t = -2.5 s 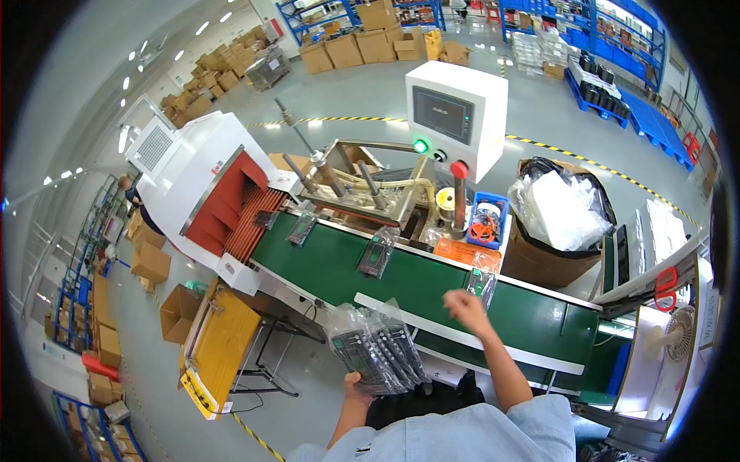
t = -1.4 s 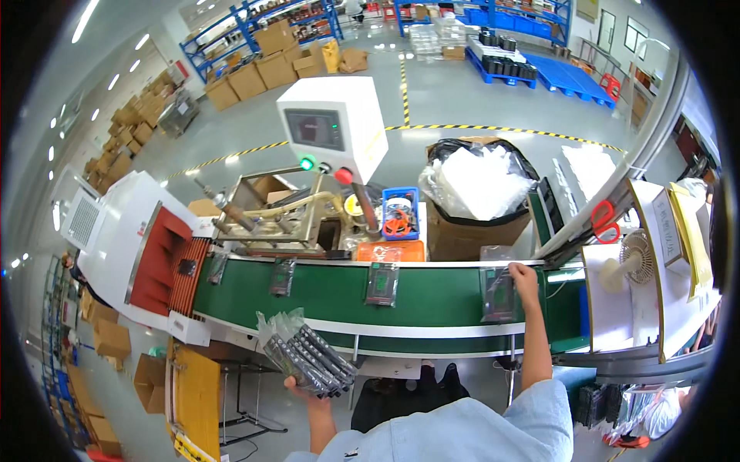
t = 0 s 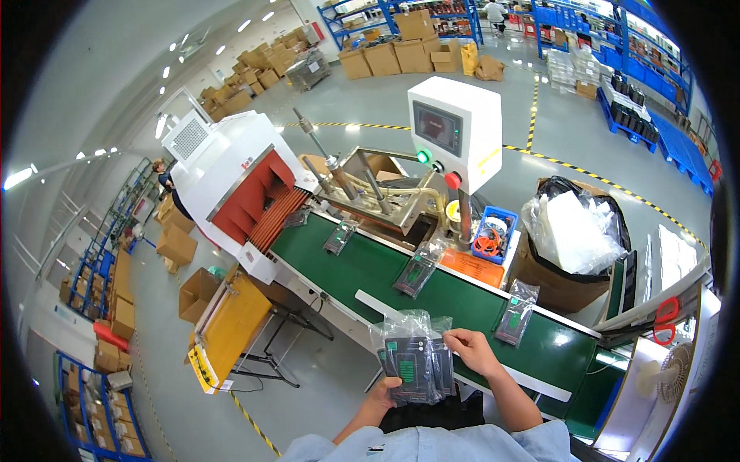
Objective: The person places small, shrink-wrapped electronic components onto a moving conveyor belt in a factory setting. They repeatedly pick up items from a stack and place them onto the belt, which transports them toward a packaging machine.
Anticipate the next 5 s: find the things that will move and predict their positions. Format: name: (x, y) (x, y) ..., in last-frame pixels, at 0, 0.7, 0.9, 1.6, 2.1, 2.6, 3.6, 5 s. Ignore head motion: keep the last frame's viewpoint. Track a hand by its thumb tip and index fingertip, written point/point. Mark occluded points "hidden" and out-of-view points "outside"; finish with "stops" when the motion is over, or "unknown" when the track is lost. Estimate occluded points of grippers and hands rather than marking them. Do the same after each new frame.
first stack of bagged black packages: (410, 363) (398, 335) (394, 336) (412, 353) (404, 353) (365, 326) (395, 347) (381, 338)
bagged black package: (443, 360) (490, 370) (553, 346) (548, 334) (460, 296) stops
bagged black package: hidden hidden hidden hidden (427, 369) (468, 378) (569, 343) (541, 324)
left hand: (398, 383)/(413, 362) (381, 352)/(404, 319) (376, 351)/(400, 320) (384, 360)/(405, 344) (385, 365)/(407, 353) (346, 336)/(376, 317) (378, 360)/(396, 346) (375, 349)/(397, 333)
right hand: (447, 340)/(445, 339) (511, 347)/(507, 348) (576, 327)/(571, 332) (553, 317)/(563, 316) (440, 351)/(438, 351) (489, 360)/(485, 360) (586, 326)/(586, 328) (426, 361)/(426, 357)

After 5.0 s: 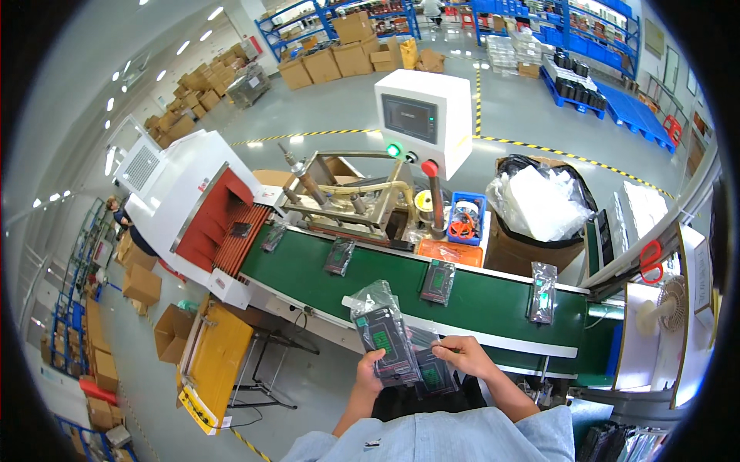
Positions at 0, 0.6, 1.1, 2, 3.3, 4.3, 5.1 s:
first stack of bagged black packages: (385, 338) (356, 323) (361, 322) (377, 337) (401, 356) (396, 336) hidden
bagged black package: (432, 367) (571, 317) (595, 306) (543, 296) (456, 267) stops
bagged black package: hidden hidden hidden hidden (412, 366) (596, 307) (545, 294)
left hand: (383, 352)/(399, 330) (344, 334)/(358, 308) (351, 334)/(362, 321) (370, 348)/(377, 336) (400, 369)/(405, 356) (394, 350)/(400, 334) (426, 364)/(429, 351)
right hand: (436, 351)/(434, 348) (589, 298)/(587, 300) (605, 286)/(604, 288) (552, 282)/(556, 281) (434, 352)/(432, 349) (604, 288)/(603, 291) (552, 282)/(550, 284)

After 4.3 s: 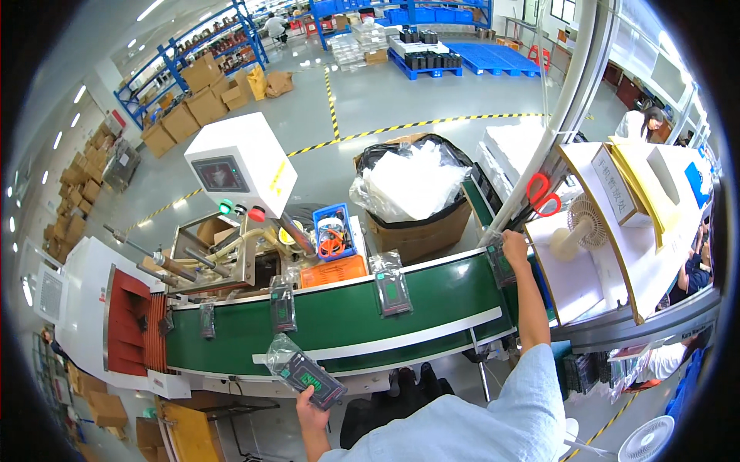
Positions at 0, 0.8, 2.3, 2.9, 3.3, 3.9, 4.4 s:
bagged black package: (501, 263) (437, 276) (381, 294) stops
bagged black package: hidden (345, 377) (357, 382) (393, 348) (492, 270) (439, 275) (434, 268)
left hand: (311, 389)/(311, 371) (346, 391)/(346, 377) (351, 400)/(355, 388) (380, 382)/(379, 371) (376, 386)/(380, 381) (374, 395)/(379, 390) (361, 420)/(369, 415)
right hand: (505, 237)/(506, 239) (448, 254)/(448, 256) (378, 355)/(369, 348) (410, 326)/(407, 324) (500, 240)/(500, 241) (449, 254)/(450, 253) (439, 278)/(442, 277)

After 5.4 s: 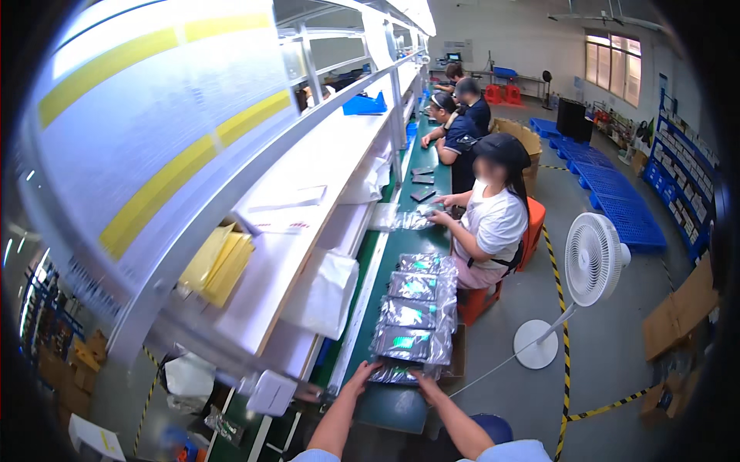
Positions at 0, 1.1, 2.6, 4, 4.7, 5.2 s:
second stack of bagged black packages: (395, 373) (403, 391) (408, 424) hidden hidden hidden
left hand: (382, 364)/(374, 362) (391, 387)/(388, 385) (391, 448)/(395, 415) unknown
right hand: (410, 373)/(413, 371) (420, 388)/(420, 385) (410, 444)/(417, 416) outside outside outside

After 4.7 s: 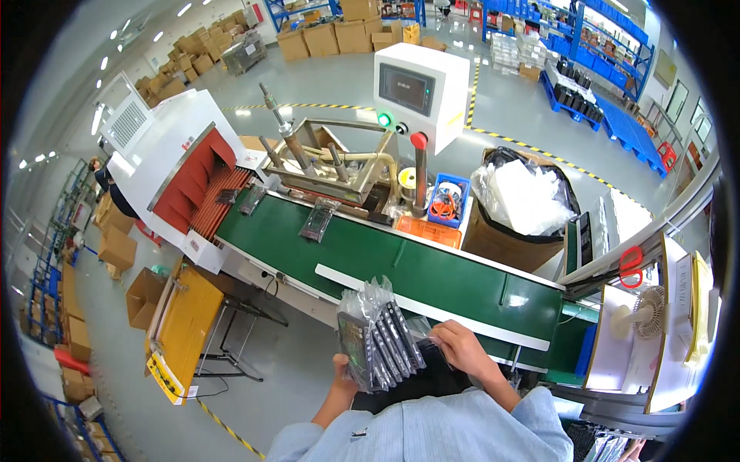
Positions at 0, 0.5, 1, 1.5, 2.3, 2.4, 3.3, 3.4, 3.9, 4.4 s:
bagged black package: (430, 348) (423, 318) (415, 251) (410, 253) (288, 192) stops
bagged black package: hidden hidden hidden hidden (362, 318) (364, 317) (428, 271) (426, 267) (416, 264) (314, 221)
right hand: (434, 341)/(434, 336) (429, 313)/(429, 312) (440, 240)/(441, 246) (436, 242)/(439, 249) (356, 301)/(356, 295) (363, 303)/(362, 295) (450, 251)/(446, 257) (447, 249)/(446, 253) (439, 247)/(443, 254) (371, 296)/(373, 295)

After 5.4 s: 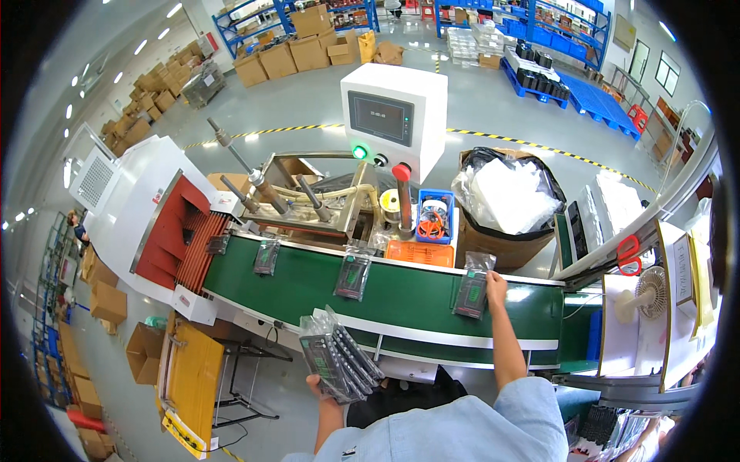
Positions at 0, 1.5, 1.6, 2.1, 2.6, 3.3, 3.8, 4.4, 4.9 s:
second stack of bagged black packages: (338, 359) (350, 367) (352, 364) (367, 345) (344, 373) (255, 385) (232, 394) (256, 362) (283, 335)
bagged black package: (353, 276) (353, 276) (353, 276) (353, 276) (353, 276) (353, 276) (196, 254) (226, 252) (226, 252)
bagged black package: (472, 291) (403, 288) stops
bagged black package: hidden (382, 359) (385, 358) (446, 346) (499, 294) (463, 283) stops
bagged black package: hidden hidden hidden hidden hidden hidden hidden (266, 363) (324, 374)
left hand: (314, 375)/(327, 350) (334, 386)/(348, 362) (335, 384)/(349, 360) (349, 358)/(371, 322) (328, 388)/(341, 351) (242, 398)/(256, 372) (218, 404)/(229, 390) (243, 371)/(262, 359) (270, 350)/(299, 326)
right hand: (488, 273)/(487, 273) (366, 337)/(363, 336) (373, 339)/(369, 337) (460, 320)/(453, 322) (512, 278)/(511, 280) (278, 297)/(274, 292) (242, 269)/(243, 264) (259, 342)/(259, 342) (335, 351)/(333, 348)

